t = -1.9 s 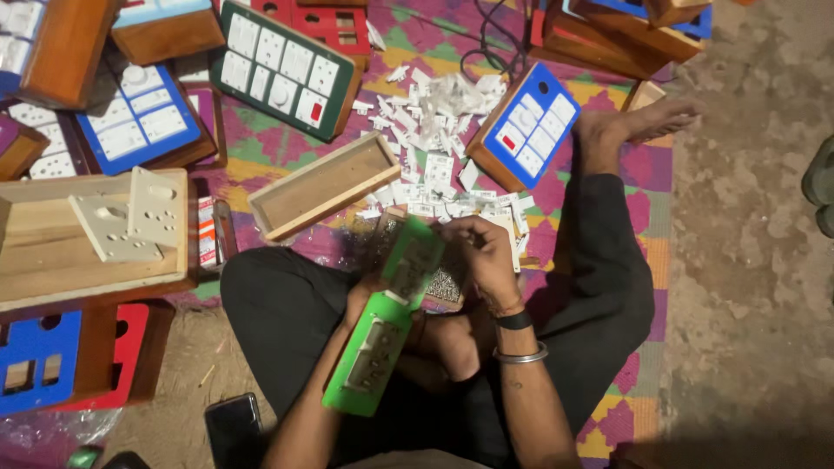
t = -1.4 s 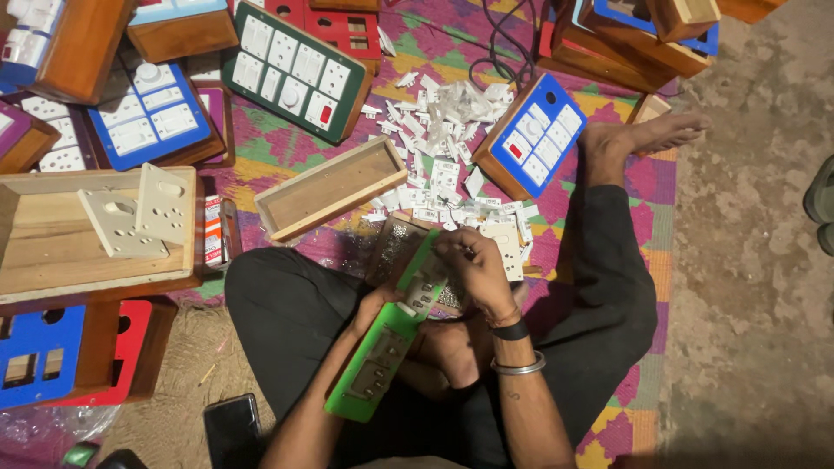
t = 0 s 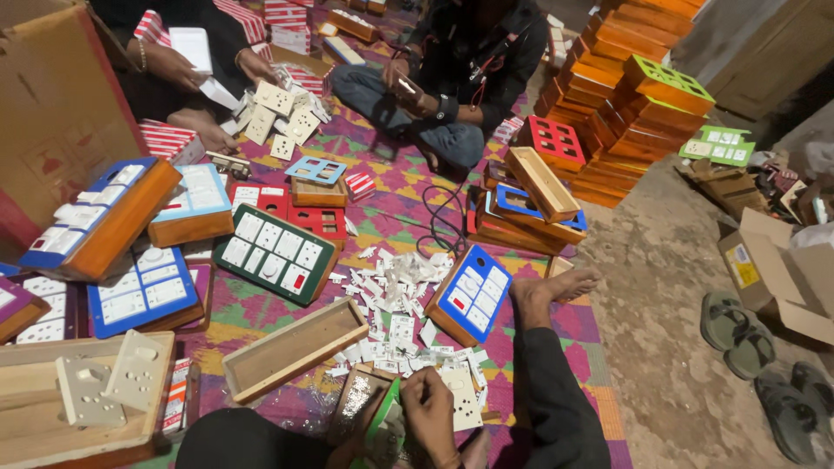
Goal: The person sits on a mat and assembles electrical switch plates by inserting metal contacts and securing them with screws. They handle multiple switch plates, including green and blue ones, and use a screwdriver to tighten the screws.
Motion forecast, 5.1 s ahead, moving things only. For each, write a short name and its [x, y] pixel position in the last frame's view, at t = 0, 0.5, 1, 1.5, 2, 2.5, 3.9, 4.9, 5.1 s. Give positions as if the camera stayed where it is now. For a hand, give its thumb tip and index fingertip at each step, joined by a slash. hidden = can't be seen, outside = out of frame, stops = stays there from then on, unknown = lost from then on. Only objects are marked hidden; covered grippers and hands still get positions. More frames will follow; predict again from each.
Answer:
green switch plate with two sockets: [383, 423] [384, 440] [377, 453] outside [380, 454] [393, 447] [358, 383] [344, 318] [346, 323]
left hand: [398, 394]/[427, 395] [388, 397]/[418, 396] [381, 397]/[414, 394] [362, 415]/[399, 411] [355, 452]/[395, 450] [353, 468]/[385, 443] [329, 354]/[367, 328] [318, 328]/[350, 298] [321, 332]/[352, 303]
right hand: [404, 389]/[406, 391] [412, 381]/[412, 382] [412, 387]/[419, 375] [414, 386]/[417, 385] [434, 368]/[430, 375] [446, 361]/[443, 369] [371, 443]/[372, 436] [581, 250]/[605, 260] [567, 252]/[593, 241]

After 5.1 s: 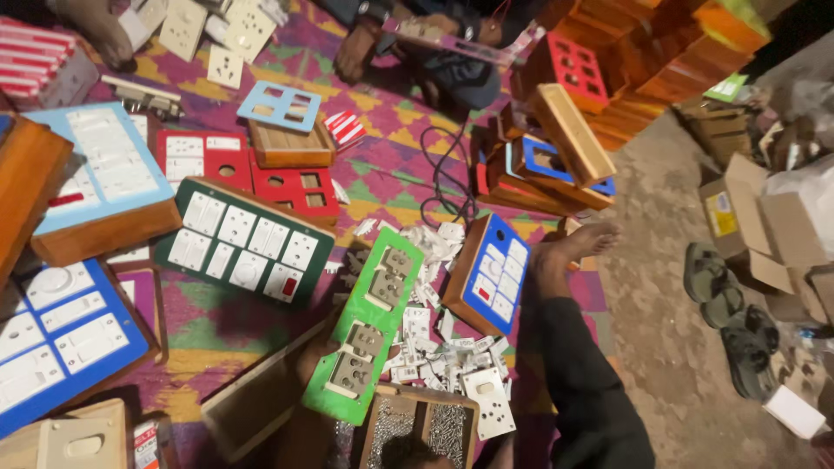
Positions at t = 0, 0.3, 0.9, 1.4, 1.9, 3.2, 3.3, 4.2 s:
green switch plate with two sockets: [365, 326] [371, 310] [359, 328] [372, 343] [360, 335] [371, 342] stops
left hand: [336, 345]/[365, 293] [337, 332]/[380, 317] [320, 353]/[366, 360] [335, 366]/[371, 326] [327, 366]/[352, 322] [341, 375]/[359, 325] stops
right hand: [605, 220]/[640, 212] [564, 238]/[582, 235] [423, 385]/[422, 384] [411, 343]/[403, 342] [405, 401]/[405, 399] [405, 340]/[399, 340] [406, 339]/[400, 341] [399, 345]/[403, 343]

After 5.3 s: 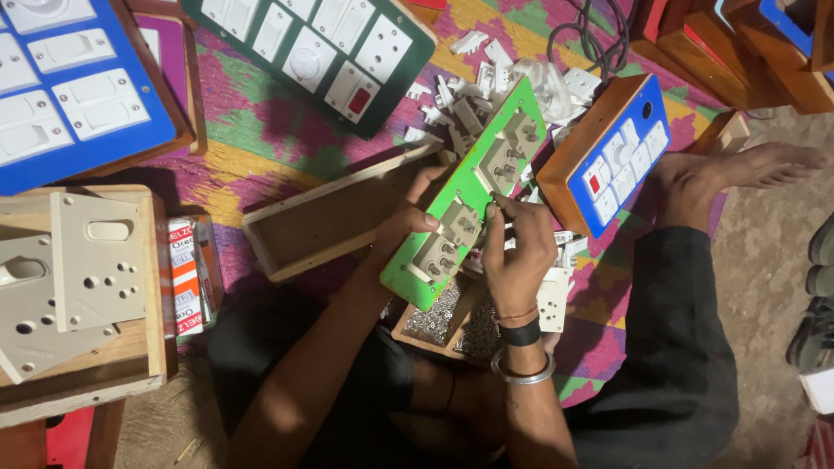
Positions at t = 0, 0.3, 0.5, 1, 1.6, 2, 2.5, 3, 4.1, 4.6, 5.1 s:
green switch plate with two sockets: [464, 193] [465, 196] [465, 196] [459, 190] [452, 191] [444, 176] [454, 190] [466, 209] [480, 217] stops
left hand: [426, 221]/[456, 173] [429, 221]/[458, 176] [430, 222]/[458, 176] [417, 212]/[450, 168] [414, 213]/[447, 165] [403, 208]/[427, 153] [418, 218]/[445, 166] [441, 236]/[468, 182] [458, 246]/[486, 193] stops
right hand: [496, 209]/[501, 199] [498, 208]/[501, 197] [498, 208]/[503, 203] [490, 241]/[503, 200] [491, 245]/[487, 210] [425, 330]/[427, 304] [428, 333]/[419, 315] [491, 278]/[489, 268] [511, 207]/[513, 195] stops

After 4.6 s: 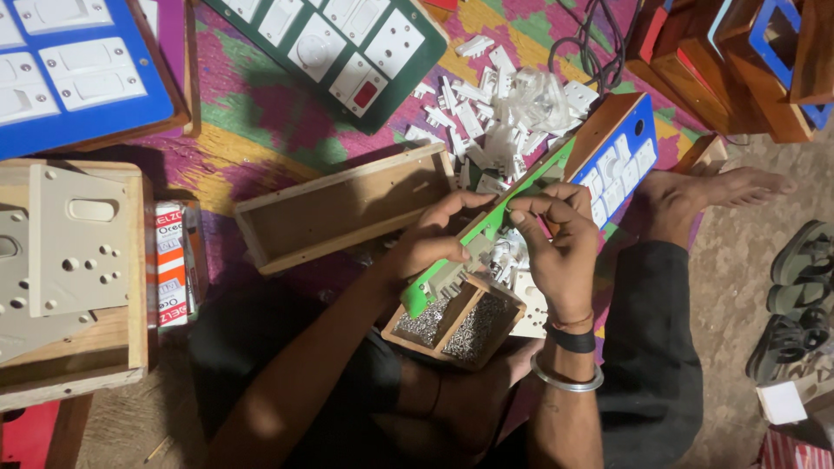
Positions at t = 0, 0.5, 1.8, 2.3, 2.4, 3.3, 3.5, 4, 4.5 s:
green switch plate with two sockets: [486, 227] [485, 229] [485, 232] [489, 236] [487, 236] [491, 239] [498, 236] [531, 247] [492, 243]
left hand: [459, 253]/[493, 202] [463, 257]/[495, 202] [463, 257]/[493, 205] [467, 258]/[494, 206] [466, 259]/[497, 206] [472, 261]/[502, 209] [470, 271]/[503, 212] [477, 299]/[528, 272] [480, 291]/[486, 202]
right hand: [512, 218]/[516, 205] [510, 219]/[515, 209] [508, 219]/[515, 213] [526, 197]/[532, 202] [520, 202]/[527, 203] [534, 206]/[559, 208] [591, 208]/[583, 210] [638, 230]/[605, 257] [626, 268]/[578, 278]

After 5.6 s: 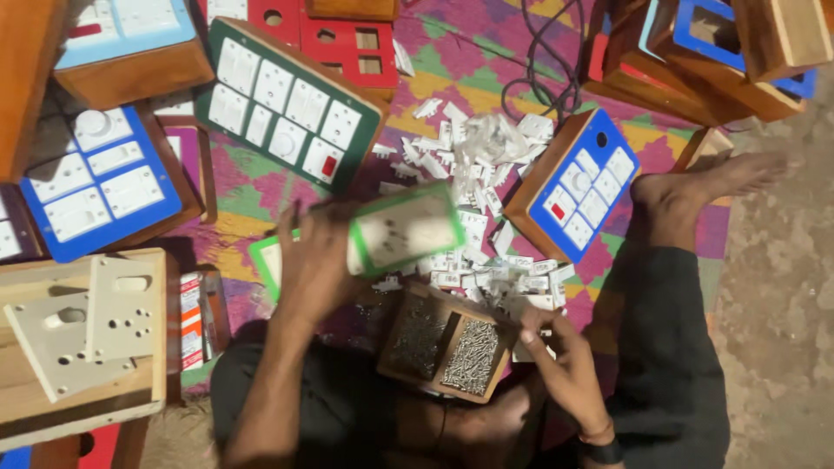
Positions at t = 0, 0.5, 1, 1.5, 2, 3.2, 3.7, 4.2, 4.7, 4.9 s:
green switch plate with two sockets: [358, 240] [445, 270] outside outside stops
long open wooden box: [358, 261] [435, 287] [349, 8] outside stops
long pale wooden box: [782, 33] [782, 33] [782, 33] [782, 33] [782, 33] hidden [742, 15] [549, 15] [487, 94] [487, 94]
blue plate with two cutouts: [730, 42] [730, 42] [730, 42] [730, 42] [730, 42] [730, 42] [730, 42] [730, 42] [755, 61] [749, 55]
long wooden switchboard base: [719, 68] [719, 68] [719, 68] [719, 68] [719, 68] [719, 68] [719, 68] [719, 68] [738, 85] [731, 81]
left hand: [373, 277]/[359, 210] [402, 283]/[404, 227] [351, 202]/[319, 176] [343, 203]/[330, 184] [392, 214]/[383, 201] [388, 214]/[381, 203] [390, 214]/[384, 202] [390, 215]/[385, 201] [388, 226]/[380, 212] [391, 226]/[382, 212]
right hand: [525, 329]/[528, 309] [522, 305]/[519, 272] [413, 21]/[412, 13] [416, 92]/[426, 88] [561, 198]/[612, 194] unknown

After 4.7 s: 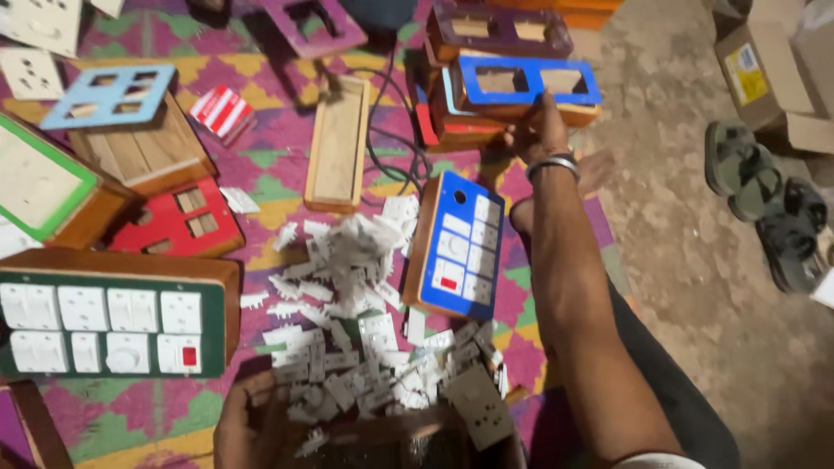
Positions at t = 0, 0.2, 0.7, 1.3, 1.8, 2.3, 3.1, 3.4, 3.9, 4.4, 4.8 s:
blue plate with two cutouts: [528, 81] [521, 78] [398, 247] [276, 380] [400, 345] [309, 349] [349, 370] [355, 386] [359, 389] stops
long wooden switchboard base: [525, 107] [518, 105] [411, 261] [294, 378] [260, 376] [278, 363] stops
cream switch-and-socket module: [480, 406] [480, 406] [480, 406] [480, 406] [480, 406] [480, 406] [459, 417] [421, 445] [382, 465] [335, 431] [322, 433]
left hand: [283, 393]/[271, 380] [286, 392]/[273, 379] [283, 411]/[232, 386] [296, 443]/[228, 390] [311, 428]/[283, 379] [203, 438]/[245, 371] [230, 424]/[293, 380] [246, 429]/[309, 377] [255, 426]/[322, 379] [254, 442]/[312, 388] [270, 437]/[307, 388]
right hand: [547, 87]/[527, 97] [527, 90]/[523, 104] [420, 284]/[422, 278] [364, 371]/[362, 360] [475, 336]/[457, 329] [476, 384]/[490, 358] [467, 436]/[476, 383] outside/[445, 411] [412, 459]/[396, 429] [367, 437]/[363, 438] [371, 433]/[373, 445]

